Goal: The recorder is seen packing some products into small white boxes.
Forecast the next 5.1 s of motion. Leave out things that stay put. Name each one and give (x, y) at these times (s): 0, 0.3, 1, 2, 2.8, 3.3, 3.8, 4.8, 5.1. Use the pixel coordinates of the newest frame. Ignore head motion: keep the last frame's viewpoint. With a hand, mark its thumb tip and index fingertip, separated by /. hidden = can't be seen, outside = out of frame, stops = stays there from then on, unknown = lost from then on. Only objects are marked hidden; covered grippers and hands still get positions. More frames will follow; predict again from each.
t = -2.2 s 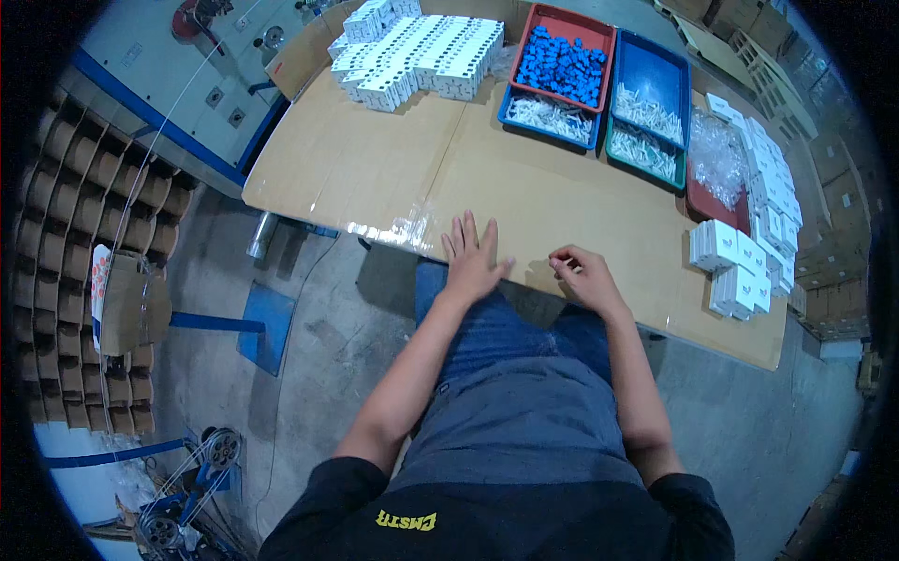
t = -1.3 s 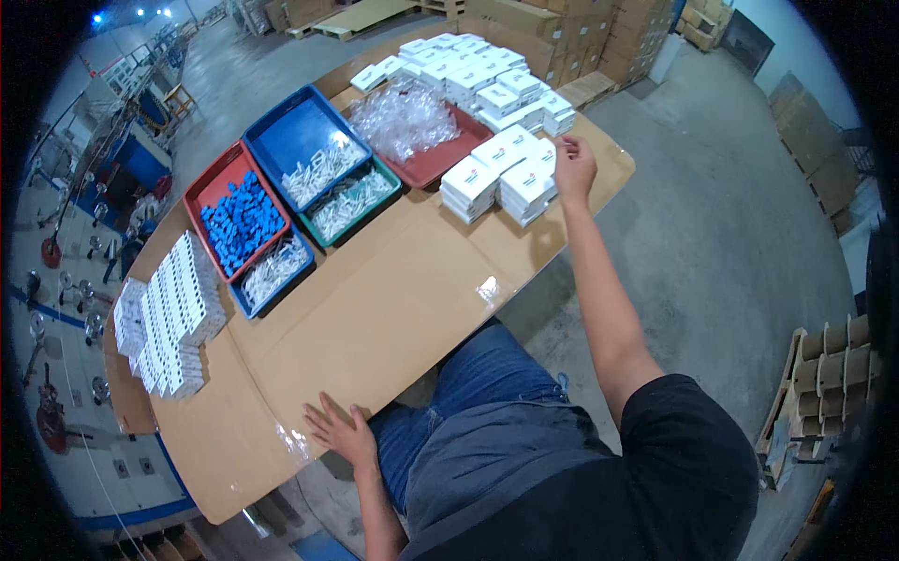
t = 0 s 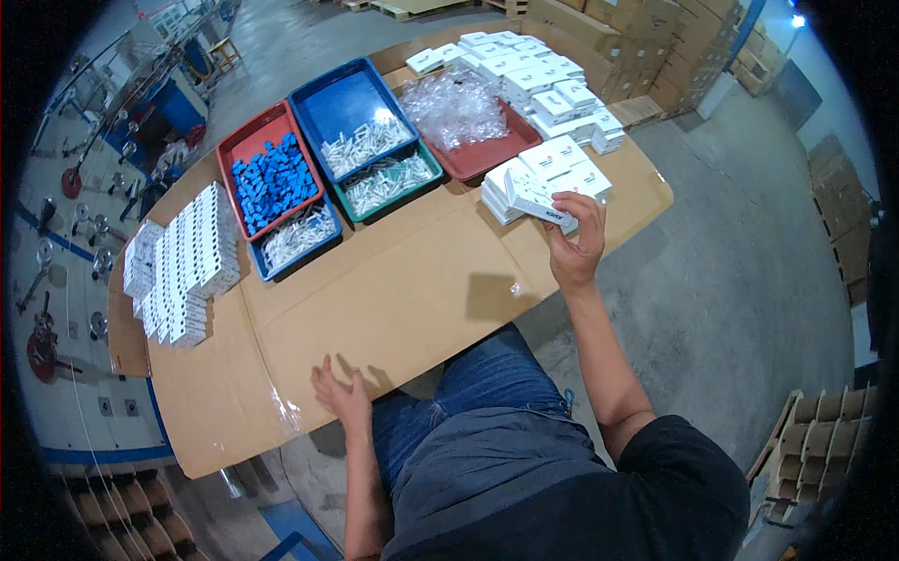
white plastic box base: (542, 208) (501, 219) (429, 321) (394, 333) (398, 338) (391, 337) (391, 330) stops
white square box lid: (542, 199) (501, 216) (437, 319) (401, 329) (404, 334) (400, 332) (398, 326) hidden hidden
left hand: (354, 373)/(322, 358) (379, 356)/(368, 339) (410, 313)/(427, 286) (376, 321)/(410, 308) (382, 328)/(409, 320) (377, 329)/(399, 316) (357, 334)/(362, 309) (380, 334)/(410, 321) (378, 332)/(406, 318)
right hand: (545, 218)/(558, 204) (518, 221)/(525, 214) (441, 296)/(426, 284) (403, 367)/(383, 306) (415, 359)/(393, 315) (410, 354)/(383, 316) (395, 354)/(380, 301) (398, 354)/(384, 317) (396, 350)/(382, 316)

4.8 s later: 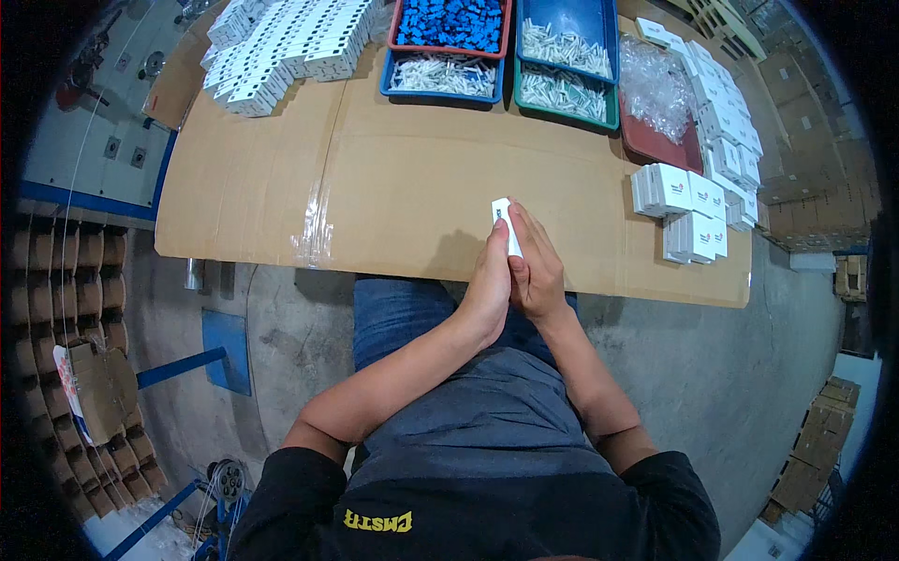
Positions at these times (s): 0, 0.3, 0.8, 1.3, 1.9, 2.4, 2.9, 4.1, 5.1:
white plastic box base: (506, 226) (506, 222) (482, 233) (496, 248) (515, 254) (506, 152) (526, 88) (510, 186) (515, 241)
white square box lid: hidden hidden (491, 235) (510, 249) (525, 255) hidden hidden (525, 184) (530, 242)
left hand: (497, 220)/(523, 228) (500, 217)/(523, 222) (476, 211)/(492, 215) (491, 227)/(503, 201) (463, 213)/(496, 209) (499, 134)/(527, 151) (521, 79)/(541, 99) (505, 177)/(522, 184) (468, 244)/(444, 188)
right hand: (509, 254)/(514, 208) (511, 249)/(514, 205) (491, 277)/(502, 205) (501, 299)/(513, 223) (510, 284)/(527, 211) (497, 174)/(511, 128) (533, 92)/(529, 74) (510, 235)/(530, 151) (515, 266)/(530, 185)

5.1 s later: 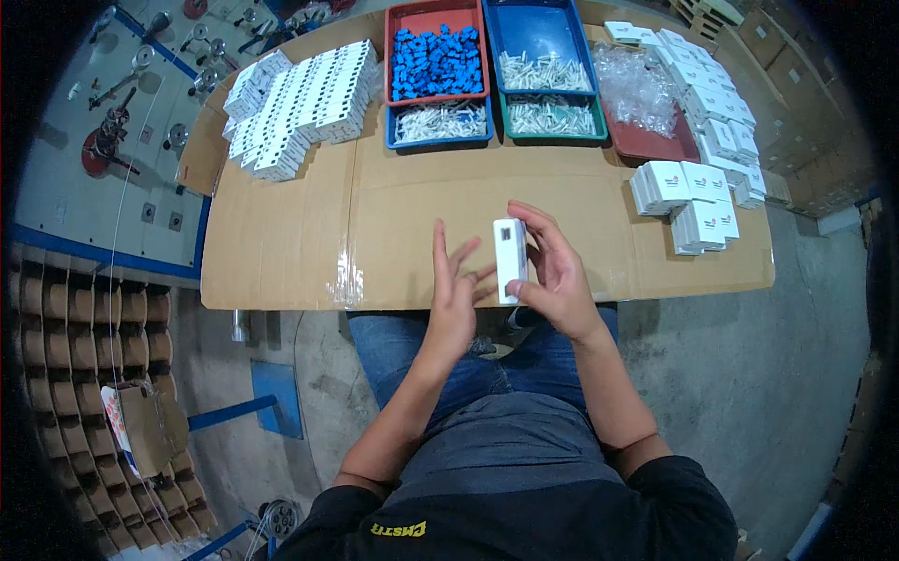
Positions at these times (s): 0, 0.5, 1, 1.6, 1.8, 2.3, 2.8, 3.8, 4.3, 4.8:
white plastic box base: (508, 261) (465, 256) (461, 248) (458, 262) (462, 263) (473, 271) (482, 268) stops
white square box lid: (521, 259) (476, 257) (471, 248) (466, 262) (471, 259) (476, 262) (488, 267) stops
left hand: (473, 271)/(448, 226) (450, 248)/(484, 245) (452, 242)/(479, 242) (452, 257)/(477, 257) (452, 254)/(479, 257) (440, 246)/(481, 258) (470, 264)/(470, 241) (486, 268)/(477, 242) (466, 255)/(502, 253) (466, 259)/(496, 256)
right hand: (510, 283)/(515, 210) (481, 293)/(480, 234) (477, 278)/(477, 236) (475, 285)/(478, 251) (482, 282)/(478, 249) (500, 262)/(483, 258) (481, 285)/(487, 238) (500, 282)/(497, 234) (480, 301)/(488, 239) (484, 292)/(480, 240)

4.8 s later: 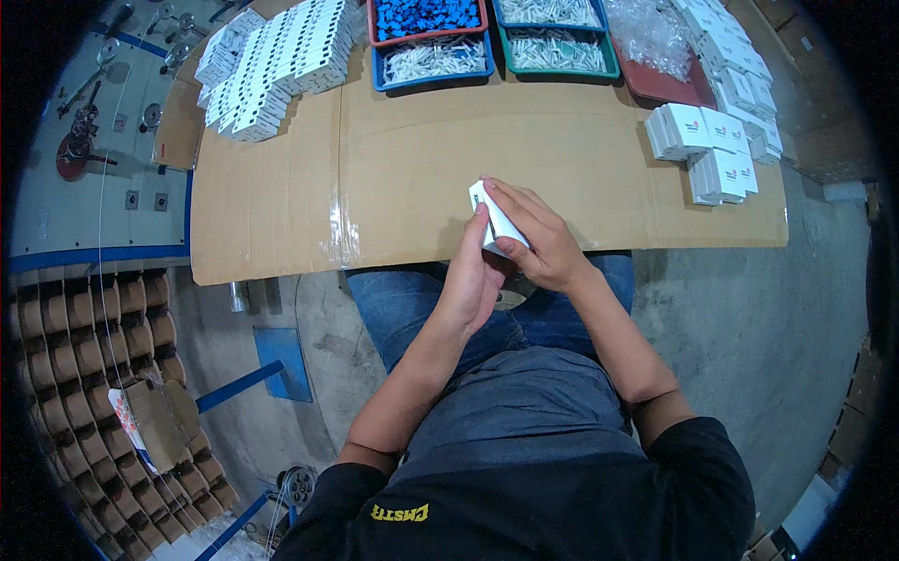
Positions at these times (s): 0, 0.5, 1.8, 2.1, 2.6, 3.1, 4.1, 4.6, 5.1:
white plastic box base: (490, 219) (480, 208) (476, 220) (476, 220) (474, 215) (456, 184) (467, 176) stops
white square box lid: (503, 219) (488, 204) (490, 223) (489, 220) (544, 199) (540, 181) (549, 167) stops
left hand: (474, 207)/(506, 202) (504, 247)/(435, 174) (461, 211)/(488, 210) (461, 211)/(490, 208) (455, 201)/(479, 197) (485, 205)/(425, 177) (493, 204)/(434, 164) (480, 208)/(428, 174) (476, 212)/(434, 181)
right hand: (497, 244)/(489, 185) (514, 232)/(497, 179) (482, 255)/(483, 196) (485, 252)/(482, 200) (569, 178)/(559, 177) (548, 203)/(560, 179) (529, 191)/(549, 167) (639, 77)/(638, 77) (656, 36)/(662, 33)

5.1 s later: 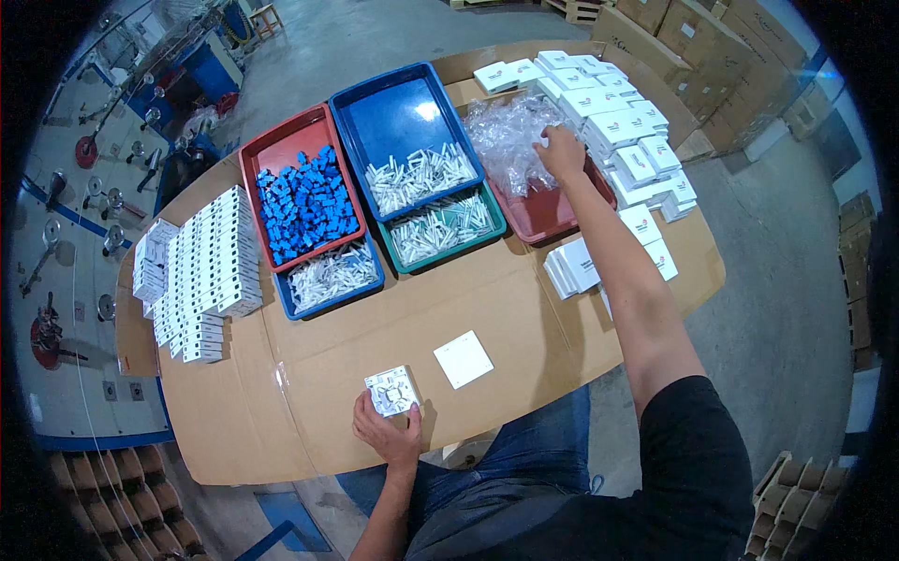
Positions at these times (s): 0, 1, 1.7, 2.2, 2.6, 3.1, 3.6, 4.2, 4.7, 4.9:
small clear plastic bag: hidden (570, 155) (465, 296) (431, 385) (418, 390) (420, 390) (423, 395) (420, 400) (400, 389) (410, 396)
left hand: (413, 406)/(368, 392) (519, 310)/(515, 293) (435, 367)/(437, 355) (413, 373)/(424, 383) (388, 396)/(378, 397) (421, 397)/(416, 397) (424, 402)/(426, 401) (409, 393)/(421, 391) (391, 397)/(380, 381) (414, 418)/(382, 383)
right hand: (539, 142)/(545, 134) (573, 161)/(575, 161) (492, 305)/(489, 304) (453, 382)/(447, 382) (441, 383)/(441, 384) (436, 394)/(433, 388) (437, 396)/(432, 386) (430, 393)/(427, 383) (421, 389)/(423, 386) (426, 396)/(428, 391)

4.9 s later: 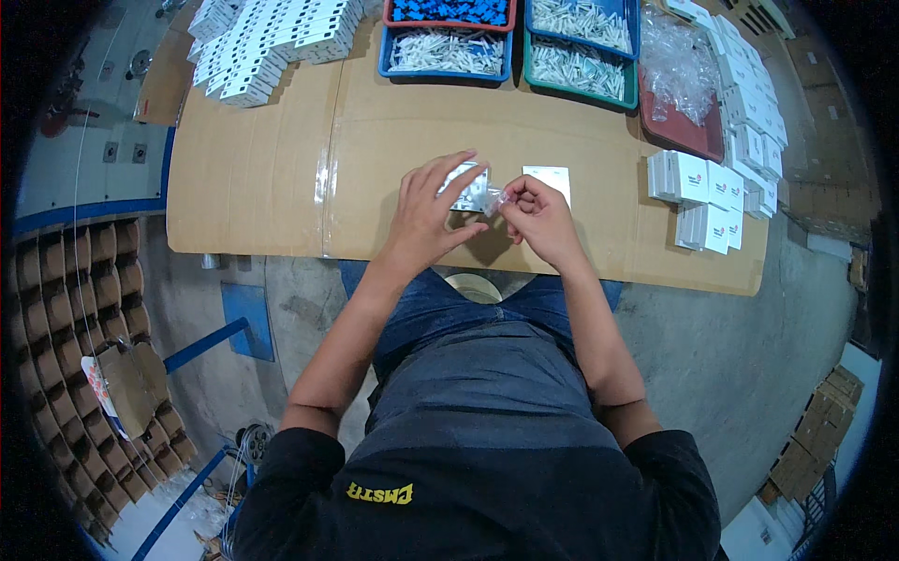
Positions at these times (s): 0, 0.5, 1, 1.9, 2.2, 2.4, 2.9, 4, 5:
small clear plastic bag: (483, 196) (478, 209) (472, 216) (484, 211) (486, 212) (463, 188) (417, 193) (429, 193) (417, 194)
small white plastic piece: hidden hidden hidden hidden hidden hidden (592, 73) (444, 182) hidden
left hand: (482, 217)/(476, 162) (492, 226)/(488, 187) (490, 223)/(484, 198) (505, 233)/(483, 187) (503, 233)/(482, 184) (468, 205)/(453, 176) (425, 191)/(414, 178) (442, 200)/(429, 174) (432, 190)/(422, 177)
right hand: (501, 202)/(504, 199) (496, 209)/(497, 202) (492, 209)/(489, 209) (496, 195)/(479, 200) (497, 203)/(477, 207) (501, 184)/(489, 184) (597, 77)/(593, 71) (452, 187)/(449, 180) (484, 64)/(488, 59)

